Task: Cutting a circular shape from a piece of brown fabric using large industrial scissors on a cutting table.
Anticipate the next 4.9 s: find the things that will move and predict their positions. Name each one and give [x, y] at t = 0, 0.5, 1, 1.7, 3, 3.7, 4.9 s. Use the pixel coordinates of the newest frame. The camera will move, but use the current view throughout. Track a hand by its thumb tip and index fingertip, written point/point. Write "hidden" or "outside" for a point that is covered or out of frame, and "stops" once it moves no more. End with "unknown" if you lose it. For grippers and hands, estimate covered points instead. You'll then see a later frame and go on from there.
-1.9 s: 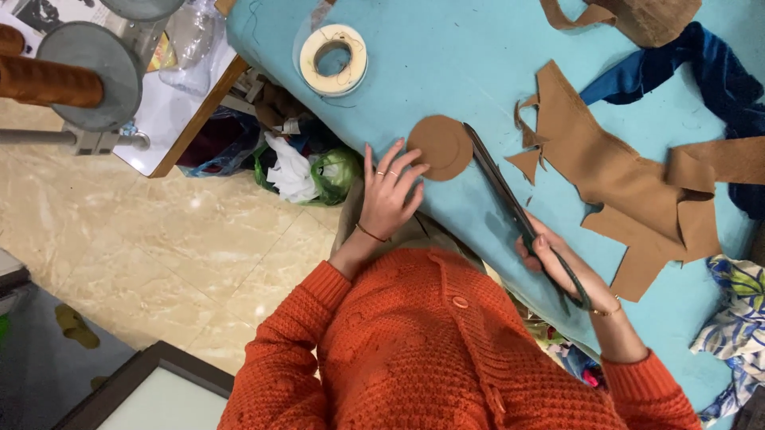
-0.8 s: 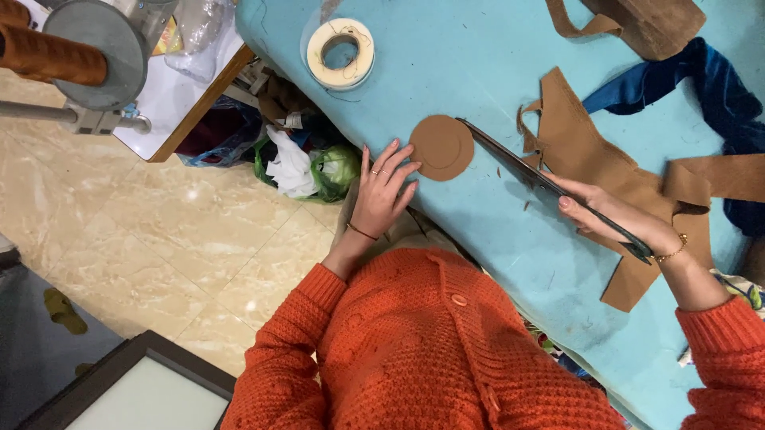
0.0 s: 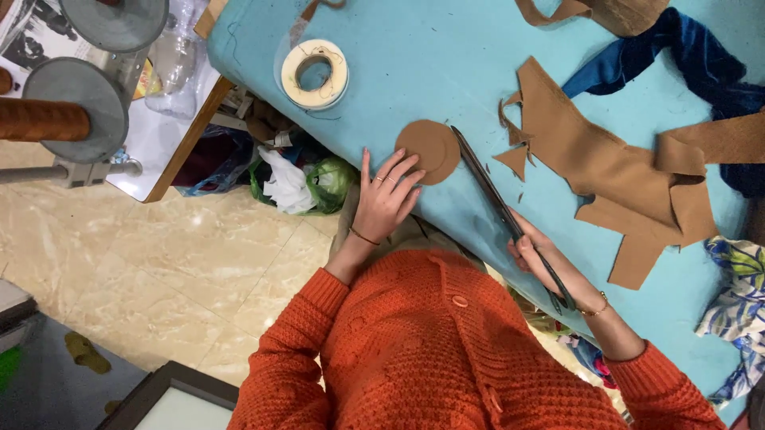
large black scissors: [512, 225] [528, 214] [530, 202] [529, 214] [484, 258] [512, 251] [542, 231]
brown fabric circle: [427, 152] [426, 151] [425, 152] [427, 151] [444, 164] stops
left hand: [420, 186]/[424, 171] [417, 186]/[422, 171] [415, 185]/[415, 174] [421, 184]/[423, 179] [453, 188]/[442, 196] [450, 186]/[444, 192] [443, 159]/[436, 142]
right hand: [522, 234]/[502, 206] [527, 221]/[514, 192] [539, 218]/[518, 183] [550, 219]/[513, 201] [490, 274]/[483, 243] [517, 265]/[500, 231] [556, 247]/[531, 215]

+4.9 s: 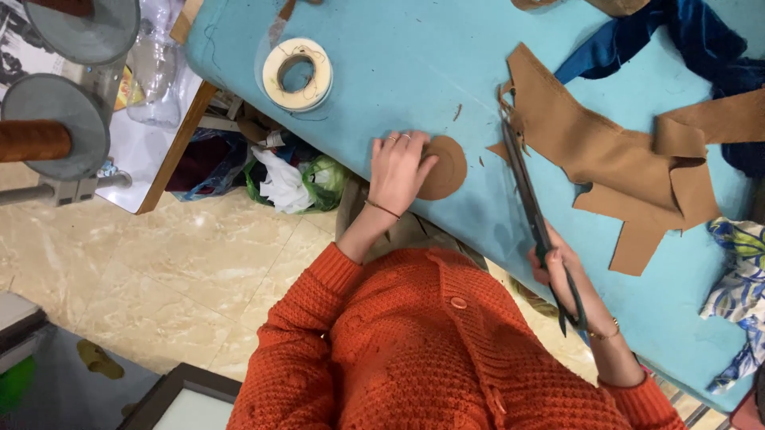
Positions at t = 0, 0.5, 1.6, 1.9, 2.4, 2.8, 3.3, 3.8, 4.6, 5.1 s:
large black scissors: [538, 227] [508, 255] [495, 261] [493, 258] [495, 261] [485, 256] [472, 229] [467, 227] [477, 226] [485, 218]
brown fabric circle: [435, 167] [415, 160] [412, 164] [412, 164] [405, 139] [405, 136] [412, 134] stops
left hand: [435, 157]/[426, 141] [392, 172]/[380, 156] [360, 138]/[360, 114] [398, 171]/[375, 157] [419, 135]/[411, 119] [422, 156]/[424, 152] [429, 154]/[432, 151] stops
right hand: [552, 245]/[527, 210] [522, 272]/[500, 235] [508, 279]/[487, 245] [506, 275]/[485, 241] [509, 283]/[485, 243] [501, 277]/[474, 237] [479, 246]/[468, 217] [471, 243]/[465, 215] [487, 235]/[472, 213] [490, 231]/[477, 205]

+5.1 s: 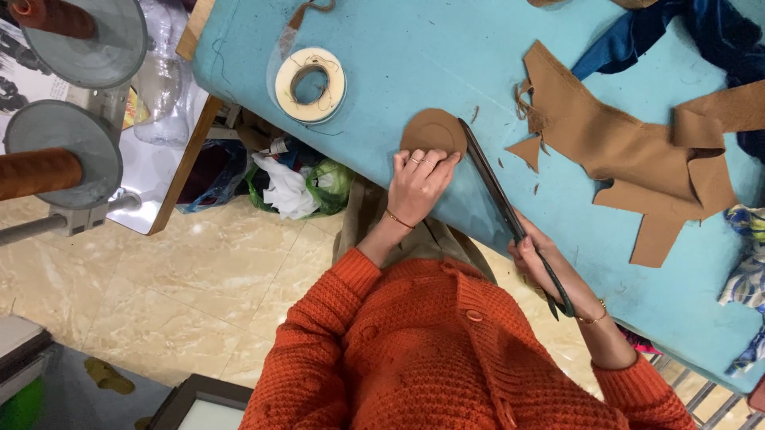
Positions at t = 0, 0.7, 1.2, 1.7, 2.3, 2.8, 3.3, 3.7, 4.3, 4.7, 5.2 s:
large black scissors: [513, 222] [524, 216] [532, 209] [534, 208] [524, 246] [506, 252] [498, 244] [501, 245] [511, 242] [519, 233] [524, 219]
brown fabric circle: [434, 140] [432, 143] [432, 145] [432, 145] [427, 170] stops
left hand: [450, 160]/[456, 159] [450, 162]/[455, 161] [449, 164]/[455, 161] [449, 166]/[455, 162] [425, 206]/[431, 193] [421, 200]/[420, 176] [421, 199]/[420, 177] [419, 200]/[418, 177] stops
right hand: [521, 236]/[501, 208] [531, 225]/[511, 196] [540, 217]/[521, 191] [544, 217]/[522, 191] [550, 257]/[506, 232] [519, 270]/[495, 239] [512, 259]/[490, 227] [517, 257]/[491, 232] [521, 255]/[498, 229] [530, 244]/[503, 216] [533, 232]/[517, 207]

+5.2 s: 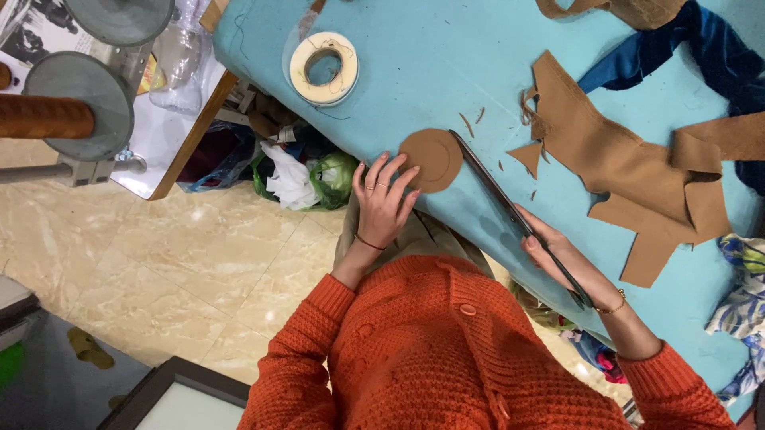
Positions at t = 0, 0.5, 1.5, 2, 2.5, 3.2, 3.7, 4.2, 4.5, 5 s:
large black scissors: [521, 222] [533, 219] [526, 242] [527, 242] [523, 240] [491, 240] [497, 246] [505, 246] [513, 235] [520, 239]
brown fabric circle: [430, 160] [433, 160] [433, 157] [423, 96] [413, 117] [413, 119] [431, 150] [430, 149] [430, 148] [423, 168]
left hand: [418, 190]/[417, 169] [420, 189]/[418, 167] [414, 140]/[413, 122] [410, 120]/[405, 102] [423, 197]/[430, 194] [431, 136]/[442, 128] [402, 184]/[410, 174] [392, 177]/[393, 160] [433, 185]/[445, 170] [414, 186]/[424, 186]
right hand: [528, 235]/[515, 211] [532, 229]/[521, 196] [530, 258]/[524, 227] [530, 258]/[527, 225] [528, 256]/[520, 225] [512, 259]/[485, 222] [516, 262]/[486, 229] [521, 262]/[494, 227] [530, 250]/[493, 216] [544, 251]/[503, 221]

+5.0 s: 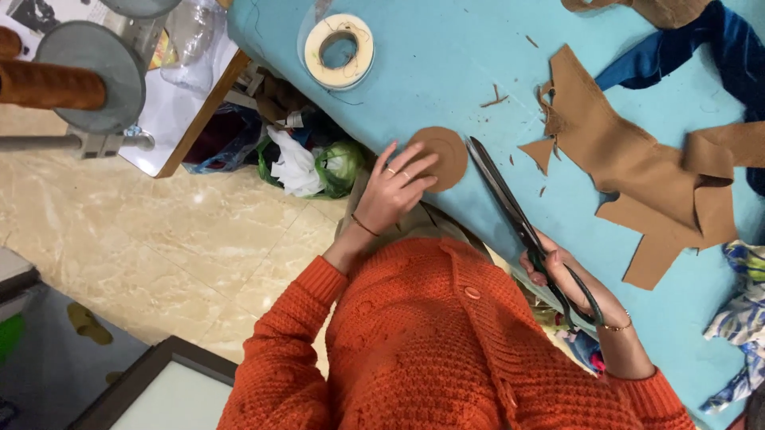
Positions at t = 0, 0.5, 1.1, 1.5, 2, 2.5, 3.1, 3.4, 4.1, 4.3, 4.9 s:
large black scissors: [528, 235] [535, 211] [547, 200] [543, 201] [522, 235] [500, 212] [506, 191] [517, 185] [546, 203] [540, 225] [541, 223]
brown fabric circle: [435, 159] [436, 160] [434, 161] [434, 160] [408, 143] stops
left hand: [424, 177]/[435, 177] [409, 185]/[419, 179] [405, 185]/[414, 178] [414, 183]/[404, 178] [392, 135]/[382, 116] [423, 166]/[424, 160] [422, 167]/[422, 161] [421, 167]/[422, 161] [384, 158]/[368, 147] [364, 152]/[375, 149] [395, 147]/[395, 146]
right hand: [553, 247]/[512, 216] [548, 229]/[515, 190] [554, 215]/[533, 182] [560, 209]/[526, 187] [545, 250]/[509, 221] [513, 229]/[487, 196] [501, 205]/[492, 167] [512, 196]/[501, 160] [571, 209]/[541, 187] [556, 232]/[528, 209] [553, 232]/[533, 202]

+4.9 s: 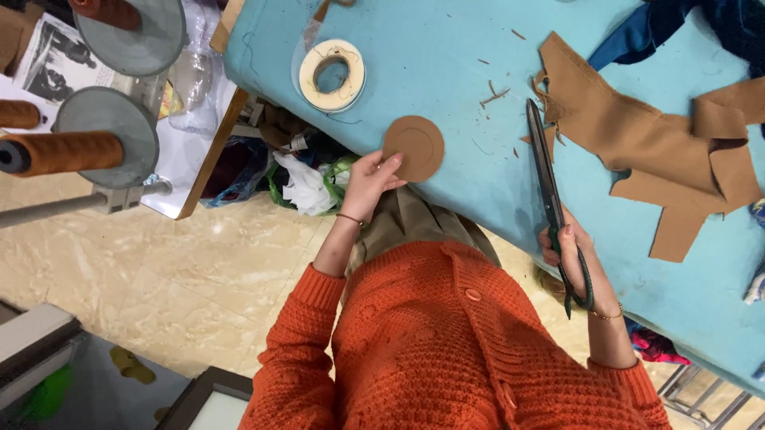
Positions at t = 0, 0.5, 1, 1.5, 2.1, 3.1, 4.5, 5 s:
large black scissors: [555, 211] [557, 209] [555, 206] [551, 206] [553, 207] [507, 233] [492, 210] [509, 203]
brown fabric circle: [412, 148] [440, 147] [423, 121] [423, 123] [426, 131] [423, 132] [408, 145] [407, 145]
left hand: [399, 157]/[399, 155] [418, 133]/[434, 117] [371, 105]/[373, 80] [413, 142]/[392, 130] [393, 109]/[383, 82] [422, 157]/[429, 152] [375, 169]/[395, 153] [375, 170]/[394, 152]
right hand: [568, 219]/[544, 191] [563, 218]/[548, 188] [562, 218]/[547, 186] [561, 217]/[544, 187] [562, 218]/[548, 189] [526, 236]/[489, 214] [502, 215]/[477, 195] [518, 214]/[501, 190]

